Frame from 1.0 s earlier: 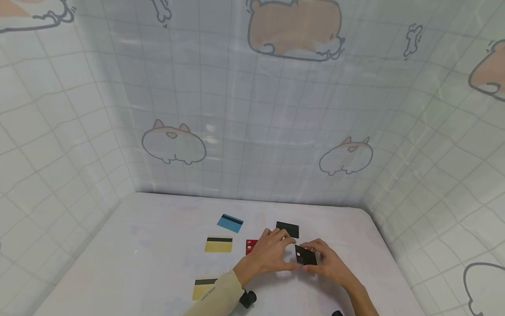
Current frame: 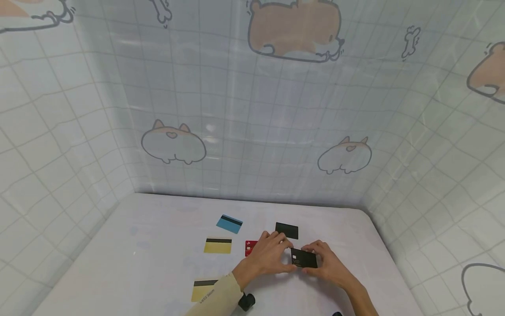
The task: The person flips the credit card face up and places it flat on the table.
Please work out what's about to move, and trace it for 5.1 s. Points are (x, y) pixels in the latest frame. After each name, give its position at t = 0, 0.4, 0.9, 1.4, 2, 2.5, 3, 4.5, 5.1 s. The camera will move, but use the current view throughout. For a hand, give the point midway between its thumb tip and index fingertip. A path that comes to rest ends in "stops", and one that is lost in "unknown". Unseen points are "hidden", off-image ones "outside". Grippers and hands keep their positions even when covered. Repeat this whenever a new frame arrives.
left hand: (288, 260) (285, 263) (282, 266) (283, 265) (284, 265) (283, 265) (284, 264) (266, 227) (267, 225)
right hand: (295, 262) (296, 265) (296, 266) (297, 264) (296, 264) (297, 265) (298, 264) (295, 235) (291, 231)

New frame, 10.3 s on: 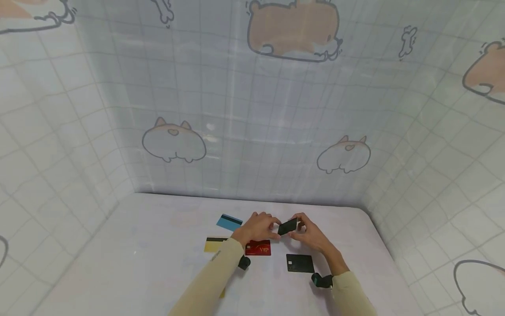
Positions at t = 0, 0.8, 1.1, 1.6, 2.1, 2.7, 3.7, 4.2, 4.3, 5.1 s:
left hand: (274, 234) (273, 237) (273, 235) (274, 233) (277, 228) (275, 222) (269, 230) stops

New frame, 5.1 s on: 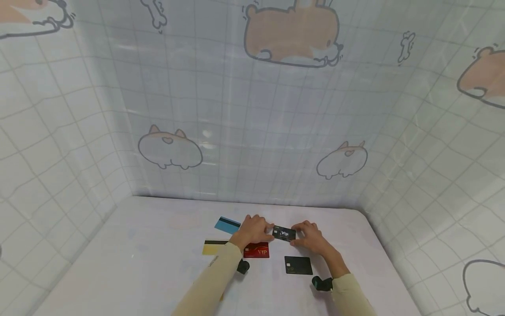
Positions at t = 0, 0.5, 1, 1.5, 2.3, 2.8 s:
left hand: (267, 234) (267, 234) (265, 234) (254, 241) (241, 250) (234, 257)
right hand: (285, 239) (284, 239) (284, 238) (280, 238) (265, 249) (261, 251)

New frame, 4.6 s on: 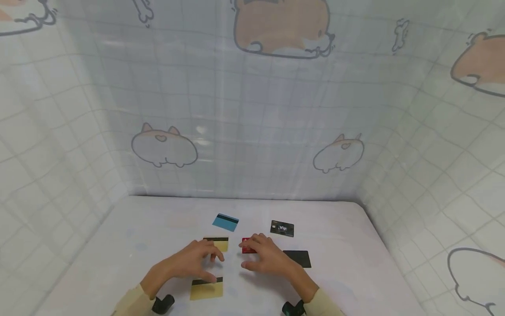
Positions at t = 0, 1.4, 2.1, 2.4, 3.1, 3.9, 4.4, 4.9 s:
left hand: (212, 273) (198, 284) (198, 291) (198, 295) (192, 299) stops
right hand: (233, 258) (213, 287) (210, 294) (208, 296) (205, 299) (209, 298) stops

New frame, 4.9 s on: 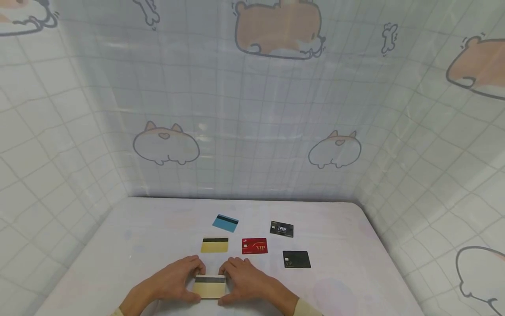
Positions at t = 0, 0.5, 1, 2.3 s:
gold card: (210, 287) (213, 281) (213, 277) (216, 273)
left hand: (195, 290) (197, 286) (196, 284) (204, 283)
right hand: (211, 292) (213, 285) (212, 280) (208, 276)

